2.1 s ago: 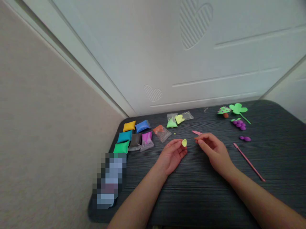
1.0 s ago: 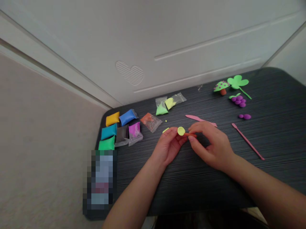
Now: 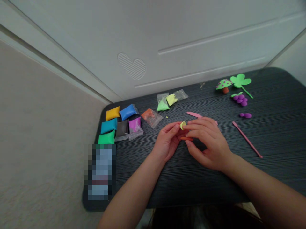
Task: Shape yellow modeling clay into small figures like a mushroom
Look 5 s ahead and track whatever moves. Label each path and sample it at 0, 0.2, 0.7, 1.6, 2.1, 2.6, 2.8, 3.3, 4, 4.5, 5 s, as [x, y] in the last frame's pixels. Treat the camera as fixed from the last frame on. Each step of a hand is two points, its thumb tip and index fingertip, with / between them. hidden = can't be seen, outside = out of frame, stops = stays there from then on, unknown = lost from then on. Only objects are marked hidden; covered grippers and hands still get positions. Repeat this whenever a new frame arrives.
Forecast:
orange-brown clay stem: [186, 138] [186, 139] [186, 138] [191, 129] [192, 129] [191, 129] [192, 129] [191, 129] [191, 129] [188, 130] hidden
left hand: [181, 126]/[182, 124] [180, 126]/[182, 125] [180, 127]/[181, 124] [182, 128]/[183, 125] [184, 129]/[186, 125] [183, 129]/[185, 125] [184, 129]/[186, 125] [185, 129]/[186, 125] [186, 129]/[186, 126] [182, 131]/[181, 126] [181, 133]/[182, 128]
right hand: [188, 143]/[185, 139] [188, 143]/[185, 139] [188, 142]/[185, 139] [191, 133]/[192, 132] [191, 133]/[191, 131] [191, 132]/[191, 130] [191, 132]/[191, 130] [191, 132]/[191, 130] [190, 132]/[190, 130] [190, 129]/[188, 126] [187, 131]/[183, 133]

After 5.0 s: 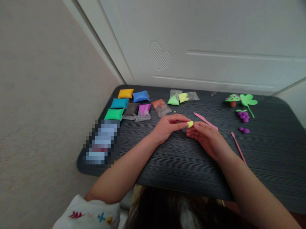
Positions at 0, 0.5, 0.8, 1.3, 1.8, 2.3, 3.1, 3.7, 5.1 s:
yellow clay mushroom cap: [190, 124] [191, 125] [193, 122] [190, 123] [190, 122] [191, 123] [191, 123] [218, 109] [191, 123]
left hand: [188, 126]/[190, 121] [189, 126]/[191, 123] [187, 123]/[188, 115] [188, 124]/[188, 120] [188, 123]/[188, 119] [189, 124]/[188, 120] [188, 121]/[189, 119] [200, 145]/[197, 146] [189, 124]/[189, 121]
right hand: [194, 125]/[189, 126] [193, 125]/[190, 128] [195, 124]/[192, 126] [195, 127]/[192, 125] [195, 127]/[195, 122] [194, 128]/[193, 124] [196, 126]/[195, 124] [218, 113]/[214, 112] [194, 128]/[192, 126]

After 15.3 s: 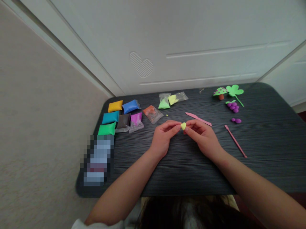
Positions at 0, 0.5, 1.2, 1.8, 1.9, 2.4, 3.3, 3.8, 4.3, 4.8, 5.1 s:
yellow clay mushroom cap: [183, 126] [176, 122] [181, 126] [183, 126] [183, 126] [183, 126] [182, 126] [181, 125] [181, 125] [180, 124] [182, 126]
orange-brown clay stem: hidden [180, 123] [186, 127] stops
left hand: [181, 127]/[181, 124] [173, 121]/[175, 121] [178, 124]/[179, 125] [181, 126]/[181, 126] [181, 126]/[181, 126] [181, 126]/[181, 126] [180, 125]/[180, 125] [179, 125]/[179, 125] [178, 124]/[178, 124] [178, 125]/[179, 123] [180, 126]/[180, 123]

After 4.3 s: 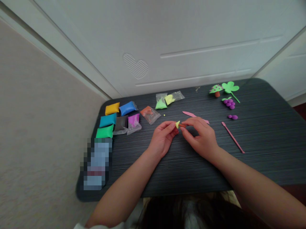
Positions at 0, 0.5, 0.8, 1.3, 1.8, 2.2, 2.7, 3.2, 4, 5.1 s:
right hand: [184, 129]/[181, 125] [184, 129]/[183, 123] [184, 129]/[182, 126] [184, 129]/[182, 126] [185, 130]/[182, 128] [184, 129]/[182, 128] [184, 129]/[182, 127] [184, 129]/[182, 126] [193, 117]/[189, 117] [183, 127]/[183, 130]

